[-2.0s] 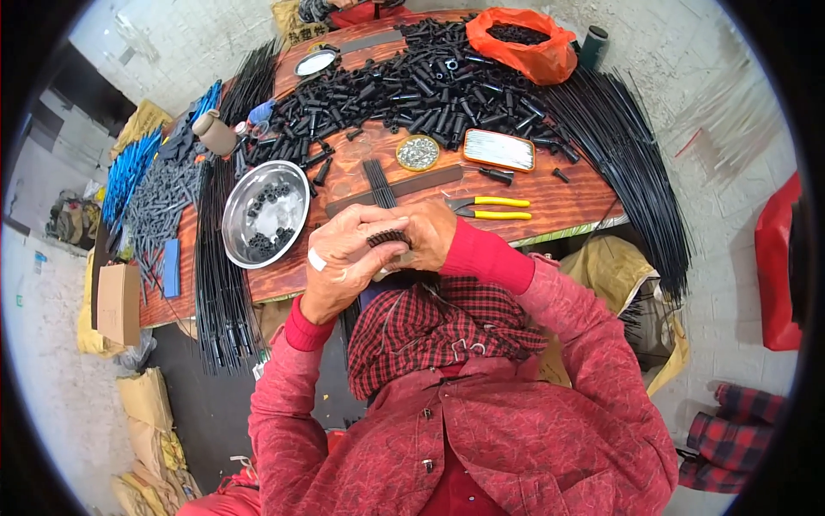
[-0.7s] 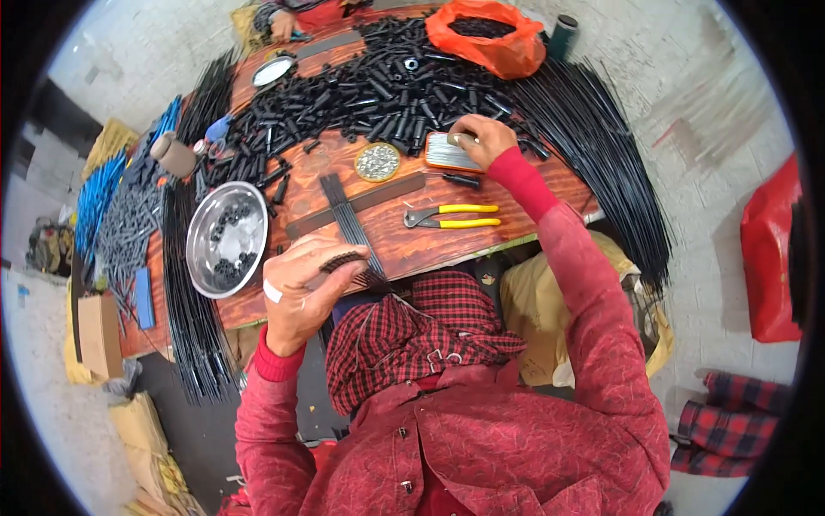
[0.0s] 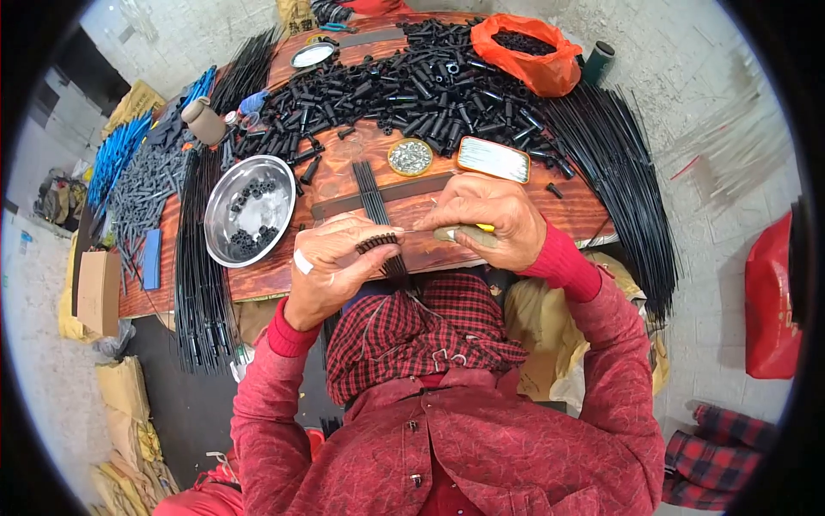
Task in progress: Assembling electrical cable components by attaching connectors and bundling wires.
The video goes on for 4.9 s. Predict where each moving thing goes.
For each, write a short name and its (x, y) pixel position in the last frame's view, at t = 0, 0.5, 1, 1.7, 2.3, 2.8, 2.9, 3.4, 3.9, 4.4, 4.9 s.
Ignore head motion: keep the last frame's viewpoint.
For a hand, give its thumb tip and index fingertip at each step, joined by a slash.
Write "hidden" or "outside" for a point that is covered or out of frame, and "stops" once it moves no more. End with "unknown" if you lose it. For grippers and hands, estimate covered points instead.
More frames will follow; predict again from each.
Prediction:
bundle of black ribs: (393, 262) (395, 265) (397, 268) (400, 269) (399, 268) (399, 267) (398, 269) (399, 261) (373, 204) (370, 196) (371, 195)
thin silver wire: (409, 232) (411, 235) (413, 232) (411, 231) (403, 234) (395, 235) (392, 233) (364, 246) (335, 274) (320, 275) (318, 268)
left hand: (390, 252)/(395, 236) (390, 252)/(396, 236) (392, 251)/(397, 235) (402, 254)/(406, 233) (405, 254)/(409, 231) (406, 260)/(409, 233) (405, 258)/(409, 232) (420, 278)/(422, 260) (402, 275)/(405, 236) (393, 237)/(398, 211) (387, 238)/(394, 207)
right hand: (456, 236)/(427, 224) (454, 240)/(430, 226) (459, 238)/(432, 226) (454, 228)/(433, 223) (439, 234)/(424, 221) (429, 240)/(417, 223) (422, 243)/(410, 220) (394, 250)/(386, 235) (367, 278)/(355, 258) (346, 278)/(339, 254) (344, 267)/(338, 246)

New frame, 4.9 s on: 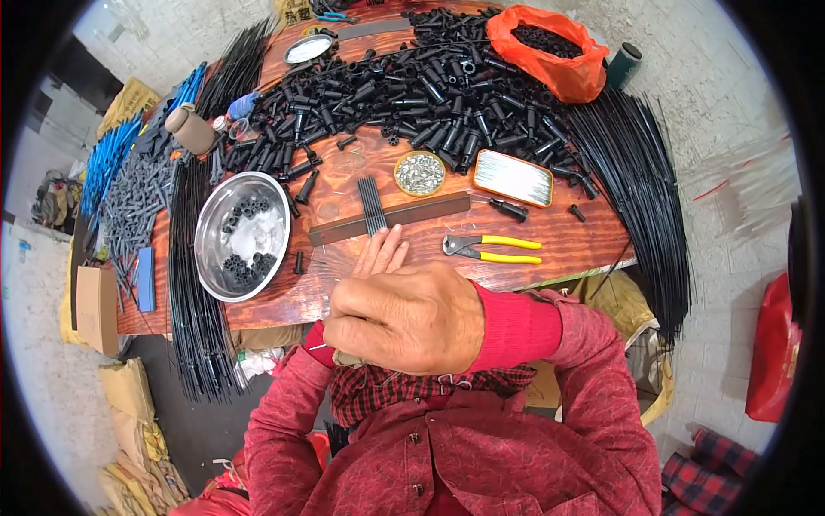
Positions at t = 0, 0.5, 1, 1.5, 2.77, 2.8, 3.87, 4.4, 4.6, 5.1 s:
bundle of black ribs: (375, 222) (372, 222) (396, 291) (393, 294) (369, 304) (369, 304) (370, 304) stops
thin silver wire: (318, 346) (332, 342) (339, 340) (342, 350) (339, 382) (339, 383) (335, 392) (358, 400) stops
thin silver wire: hidden hidden hidden (511, 163) (351, 183) stops
left hand: (394, 273)/(401, 233) (398, 282)/(403, 239) (418, 310)/(405, 242) (412, 311)/(400, 244) unknown
right hand: (348, 339)/(340, 323) (332, 334)/(332, 312) (508, 173)/(504, 166) (514, 160)/(512, 158) (363, 182)/(355, 178) (363, 182)/(354, 178) (364, 179)/(362, 174) stops

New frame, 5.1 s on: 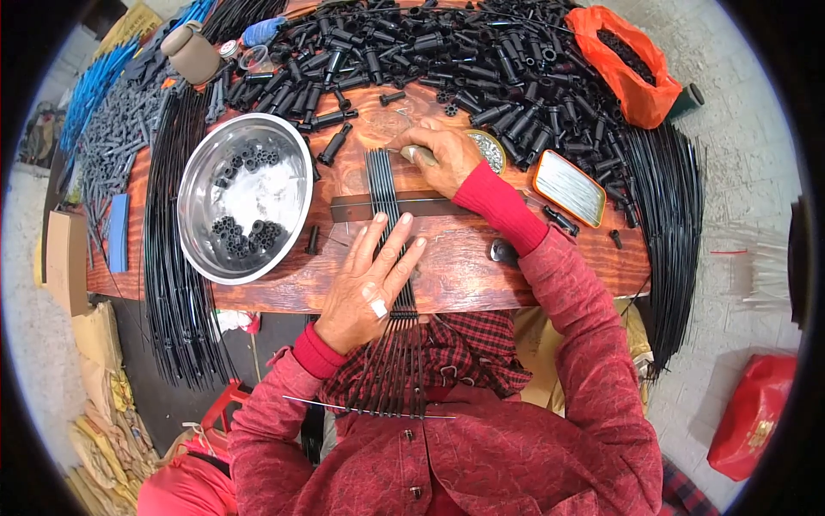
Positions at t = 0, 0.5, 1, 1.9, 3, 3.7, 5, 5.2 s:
thin silver wire: (369, 412) (361, 413) (358, 414) hidden (377, 445) (373, 435) stops
left hand: (407, 290)/(422, 240) (395, 282)/(421, 240) (390, 280)/(417, 237) unknown

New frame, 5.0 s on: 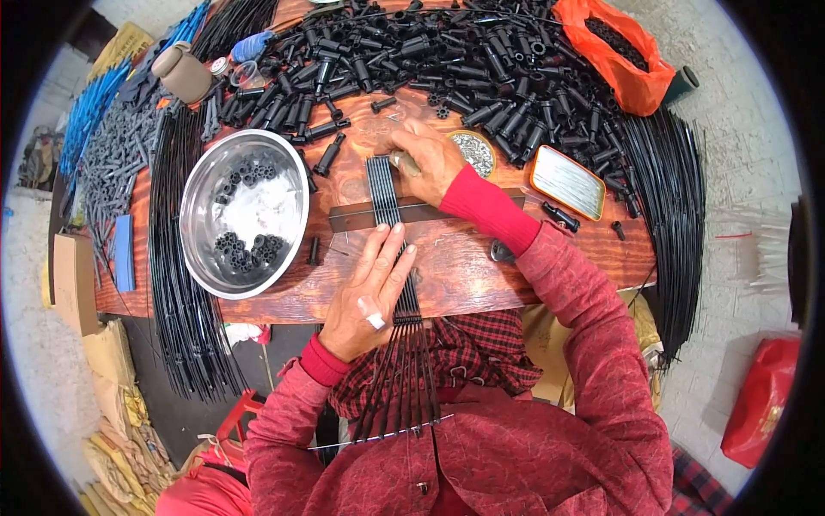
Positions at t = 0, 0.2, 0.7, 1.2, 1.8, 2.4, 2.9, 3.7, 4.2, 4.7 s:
bundle of black ribs: (405, 306) (405, 306) (407, 306) (408, 300) (410, 318) (422, 326) (425, 297) (423, 340) (418, 336) (416, 336)
thin silver wire: (381, 437) (381, 437) (383, 437) (381, 423) (382, 411) (385, 426) (359, 360) (388, 453) (370, 460) (372, 455)
right hand: (400, 158)/(390, 146) (398, 160)/(384, 147) (398, 161)/(377, 150) (412, 153)/(378, 137) (422, 363)/(394, 359) (422, 381)/(405, 368) (419, 368)/(401, 349) (428, 391)/(416, 382) (437, 384)/(411, 367) (421, 196)/(409, 179)

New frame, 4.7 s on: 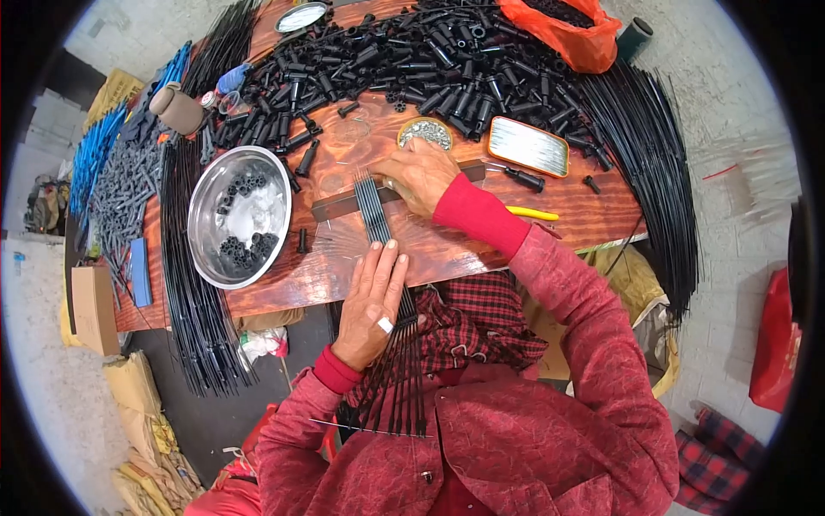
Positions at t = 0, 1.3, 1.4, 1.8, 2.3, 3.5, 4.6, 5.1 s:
thin silver wire: (371, 431) (354, 431) (355, 431) (366, 438) (385, 453) (394, 457) stops
thin silver wire: hidden (508, 137) (512, 136) (501, 116) (376, 170) (375, 174) (370, 175) (368, 176)
right hand: (391, 182)/(379, 168) (519, 138)/(517, 134) (520, 137)/(519, 134) (508, 111)/(506, 107) (389, 163)/(384, 158) (384, 164)/(384, 158) (382, 166)/(375, 158) (382, 165)/(373, 160)

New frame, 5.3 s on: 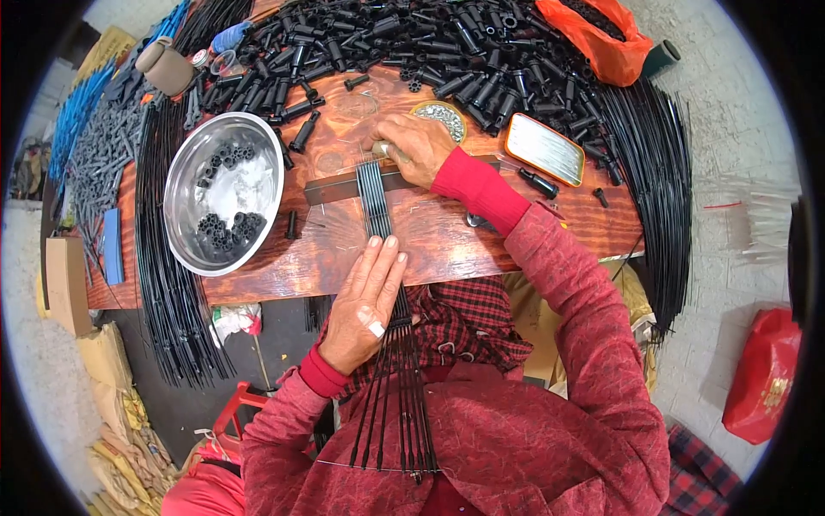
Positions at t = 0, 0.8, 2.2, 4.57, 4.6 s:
bundle of black ribs: (400, 310) (399, 310) (399, 310) (509, 298) (494, 302)
left hand: (410, 311)/(401, 254) (412, 311)/(402, 253) (412, 311)/(403, 253) (420, 364)/(454, 364) (408, 364)/(447, 365)
right hand: (388, 148)/(375, 141) (385, 150)/(372, 142) (375, 152)/(361, 141) (639, 106)/(616, 108) (615, 112)/(595, 115)

